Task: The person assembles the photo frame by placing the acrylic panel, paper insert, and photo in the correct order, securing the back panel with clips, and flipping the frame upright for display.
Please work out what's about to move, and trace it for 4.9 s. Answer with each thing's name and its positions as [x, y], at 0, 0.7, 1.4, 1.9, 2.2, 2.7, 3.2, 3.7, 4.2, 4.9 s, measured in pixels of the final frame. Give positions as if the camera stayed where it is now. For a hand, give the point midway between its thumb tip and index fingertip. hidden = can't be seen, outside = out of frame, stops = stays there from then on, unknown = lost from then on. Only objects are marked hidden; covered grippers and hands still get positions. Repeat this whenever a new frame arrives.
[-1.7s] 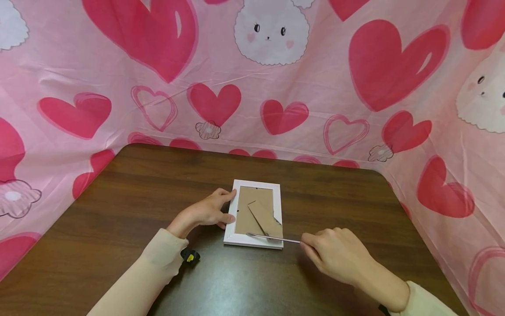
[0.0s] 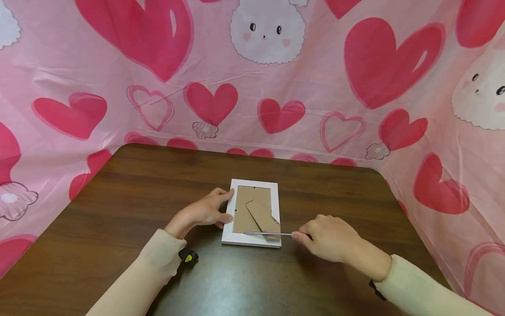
screwdriver with black and yellow handle: [290, 234] [289, 234] [289, 235] [288, 235] [288, 236] [287, 240] [287, 241] [287, 242] [287, 242] [306, 215]
right hand: [298, 245] [298, 244] [299, 245] [300, 246] [300, 247] [300, 249] [299, 254] [299, 254] [299, 256] [315, 227]

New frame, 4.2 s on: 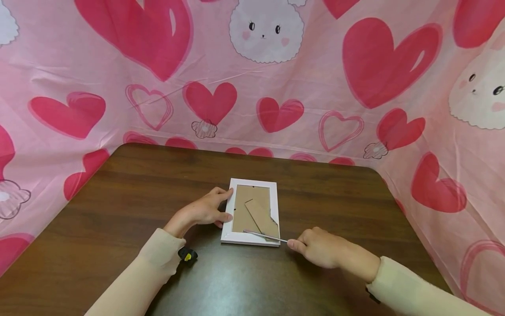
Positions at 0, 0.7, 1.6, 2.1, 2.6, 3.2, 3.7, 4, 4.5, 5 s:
screwdriver with black and yellow handle: [286, 241] [305, 214] [307, 225] stops
right hand: [298, 254] [314, 226] [317, 236] [318, 236] [317, 236] stops

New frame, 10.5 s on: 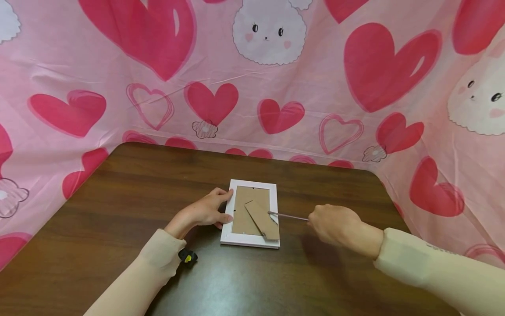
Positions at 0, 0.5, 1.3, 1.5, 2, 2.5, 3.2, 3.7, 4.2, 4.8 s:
screwdriver with black and yellow handle: [305, 219] [306, 221] [306, 224] [306, 224] [308, 207] [316, 195] [315, 187] stops
right hand: [316, 231] [315, 232] [322, 236] [319, 237] [316, 220] [321, 205] [321, 193] [319, 190] [318, 191] [299, 179]

